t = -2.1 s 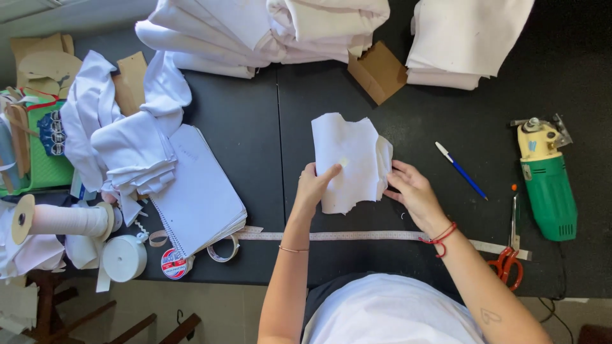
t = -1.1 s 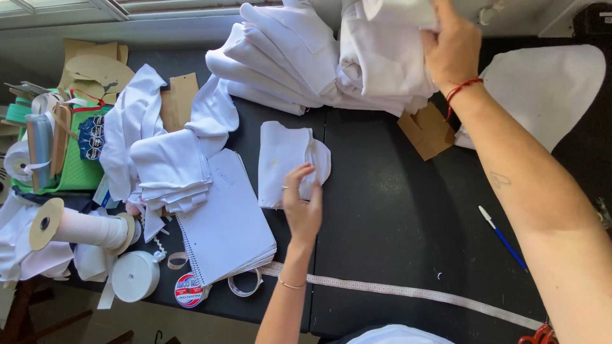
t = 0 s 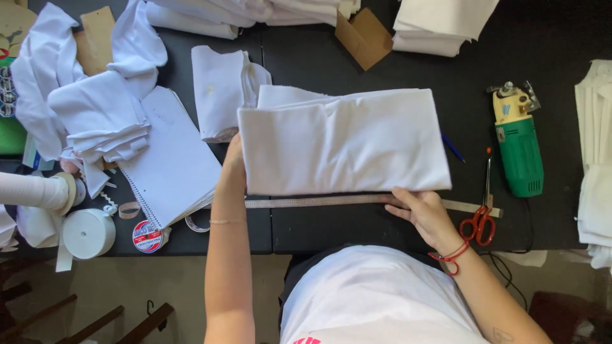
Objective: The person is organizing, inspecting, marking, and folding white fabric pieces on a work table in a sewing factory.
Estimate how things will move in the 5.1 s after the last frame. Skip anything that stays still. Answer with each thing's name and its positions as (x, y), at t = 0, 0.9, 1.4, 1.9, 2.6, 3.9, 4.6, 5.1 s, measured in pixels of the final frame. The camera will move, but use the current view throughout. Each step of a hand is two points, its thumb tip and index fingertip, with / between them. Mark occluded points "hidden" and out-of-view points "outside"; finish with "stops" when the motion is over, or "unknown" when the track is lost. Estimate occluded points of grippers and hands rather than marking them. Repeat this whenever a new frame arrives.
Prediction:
large white fabric piece with rounded corner: (342, 140) (344, 153) (342, 165) (339, 166) (339, 161) (337, 162) (339, 169) (345, 162)
blue pen with white cap: (452, 148) (463, 125) (449, 147) (432, 148) (444, 133) (407, 153) (438, 135) (443, 132)
left hand: (261, 116)/(274, 113) (274, 202)/(271, 194) (280, 218)/(304, 207) (414, 152)/(404, 151) (379, 167)/(375, 167) (386, 154)/(377, 154) (351, 146)/(357, 137) (285, 134)/(282, 138)
right hand: (393, 189)/(394, 181) (449, 136)/(460, 134) (431, 154)/(436, 146) (410, 157)/(414, 152) (427, 143)/(431, 144) (408, 165)/(400, 152) (417, 145)/(428, 141) (422, 148)/(433, 146)

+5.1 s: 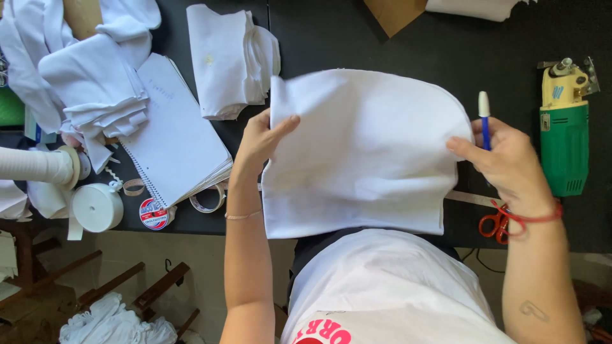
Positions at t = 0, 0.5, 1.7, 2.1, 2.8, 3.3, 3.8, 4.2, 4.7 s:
large white fabric piece with rounded corner: (361, 153) (430, 125) (382, 133) stops
blue pen with white cap: (485, 127) hidden (499, 144) (497, 161) (502, 180) stops
thin roll of masking tape: (207, 197) (207, 197) (202, 202) (275, 204) (388, 187) (373, 182) (279, 152) (258, 152) (269, 139)
small piece of masking tape: hidden hidden hidden hidden hidden (407, 188) (441, 196) (436, 159) (433, 128)
left hand: (294, 119)/(291, 122) (216, 163)/(209, 139) (239, 196)/(234, 188) (275, 211)/(277, 214) (400, 202)/(398, 199) (394, 189)/(397, 178) (291, 156)/(296, 154) (261, 159)/(269, 148) (271, 146)/(279, 135)
right hand: (453, 141)/(466, 138) outside (512, 131)/(504, 125) (496, 170)/(504, 165) (409, 183)/(409, 180) (419, 179)/(421, 186) (448, 183)/(445, 190) (433, 136)/(439, 125) (438, 110)/(449, 90)

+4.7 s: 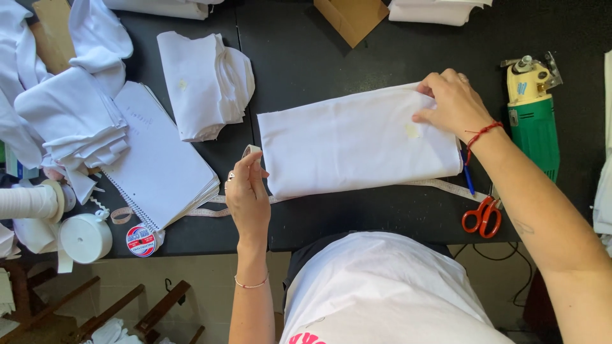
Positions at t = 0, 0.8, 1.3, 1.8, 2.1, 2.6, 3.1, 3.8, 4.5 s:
large white fabric piece with rounded corner: (359, 140) (356, 142) (359, 144) (357, 149) (363, 161) (366, 170) (376, 189) stops
thin roll of masking tape: (251, 158) (257, 181) (245, 143) (246, 159) (260, 200) (275, 206) (411, 221) (411, 216) (270, 171)
small piece of masking tape: hidden hidden hidden hidden hidden hidden hidden (445, 226) (475, 223)
left hand: (252, 165)/(259, 154) (256, 188)/(264, 178) (262, 136)/(251, 131) (263, 165)/(257, 163) (270, 217)/(270, 214) (277, 221)/(272, 188) (421, 239)/(434, 198) (427, 224)/(427, 227) (272, 179)/(271, 171)
right hand: (413, 114)/(422, 93) (424, 112)/(433, 104) (426, 114)/(432, 110) (449, 166)/(453, 171) (473, 211)/(472, 206) (467, 250)/(438, 254) (435, 223)/(436, 220) (455, 220)/(454, 227) (491, 222)/(483, 222)

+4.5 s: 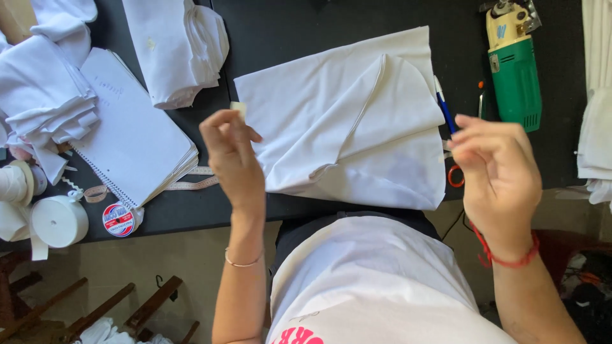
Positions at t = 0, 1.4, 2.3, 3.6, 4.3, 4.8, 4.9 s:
thin roll of masking tape: (237, 116) (206, 131) stops
small piece of masking tape: (447, 145) (414, 29) (385, 45) hidden (380, 90) stops
left hand: (237, 120)/(236, 112) (304, 130)/(312, 96) (359, 135)/(336, 75) (329, 96)/(320, 91) (331, 99)/(321, 94) (341, 127)/(347, 107) (335, 162)/(347, 150)
right hand: (462, 140)/(455, 144) (401, 91)/(420, 34) (389, 104)/(405, 49) (405, 101)/(413, 96) (396, 78)/(410, 69) (420, 109)/(424, 100) (399, 149)/(404, 146)

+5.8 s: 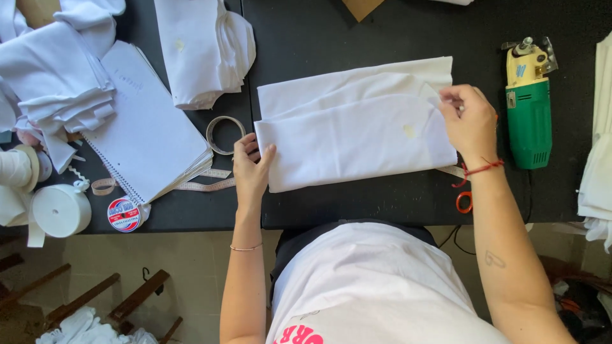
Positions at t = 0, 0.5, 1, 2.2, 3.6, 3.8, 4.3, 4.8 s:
large white fabric piece with rounded corner: (356, 127) (356, 128) (358, 126) (353, 120) outside outside outside outside
small piece of masking tape: (408, 131) (409, 133) (410, 134) (413, 112) outside hidden hidden hidden
left hand: (271, 146)/(251, 136) (291, 144)/(272, 141) (268, 144)/(253, 118) (273, 118)/(247, 99) outside outside outside outside
right hand: (437, 108)/(442, 96) (427, 128)/(448, 127) (438, 123)/(443, 111) (441, 104)/(464, 94) outside outside (611, 25)/outside (503, 28)/outside

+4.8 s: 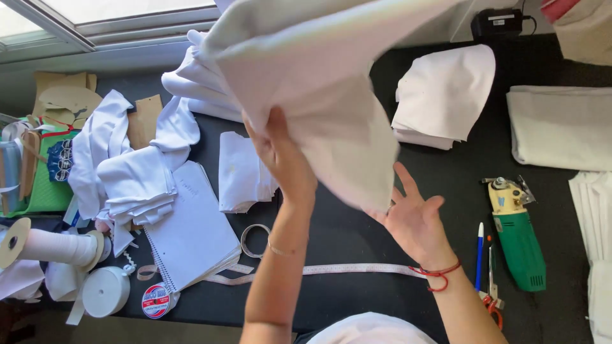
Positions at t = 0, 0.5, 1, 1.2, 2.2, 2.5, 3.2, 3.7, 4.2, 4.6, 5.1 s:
large white fabric piece with rounded corner: (316, 91) (376, 227) (370, 214) (374, 213) (364, 252) stops
thin roll of masking tape: (256, 241) (256, 241) (256, 241) (256, 241) (256, 241) (272, 244) (344, 273) (269, 250) (282, 259) (283, 259) (310, 259)
small piece of masking tape: hidden hidden hidden hidden hidden hidden (371, 283) (405, 250) (415, 198) stops
left hand: (276, 105)/(259, 89) (298, 222)/(292, 218) (295, 231)/(286, 210) (305, 207)/(291, 194) (244, 276)/(249, 256) (278, 261)/(270, 259) (360, 282)/(359, 283) (266, 254)/(269, 252) (279, 267)/(283, 262) (282, 272)/(284, 264) (311, 264)/(310, 247)
right hand: (443, 196)/(394, 160) (426, 228)/(443, 205) (434, 205)/(440, 201) (436, 200)/(449, 189) (447, 312)/(432, 317) (347, 302)/(337, 287) (376, 277)/(377, 282) (409, 241)/(412, 249) (418, 195)/(438, 188) (446, 234)/(455, 229) (446, 237)/(449, 234)

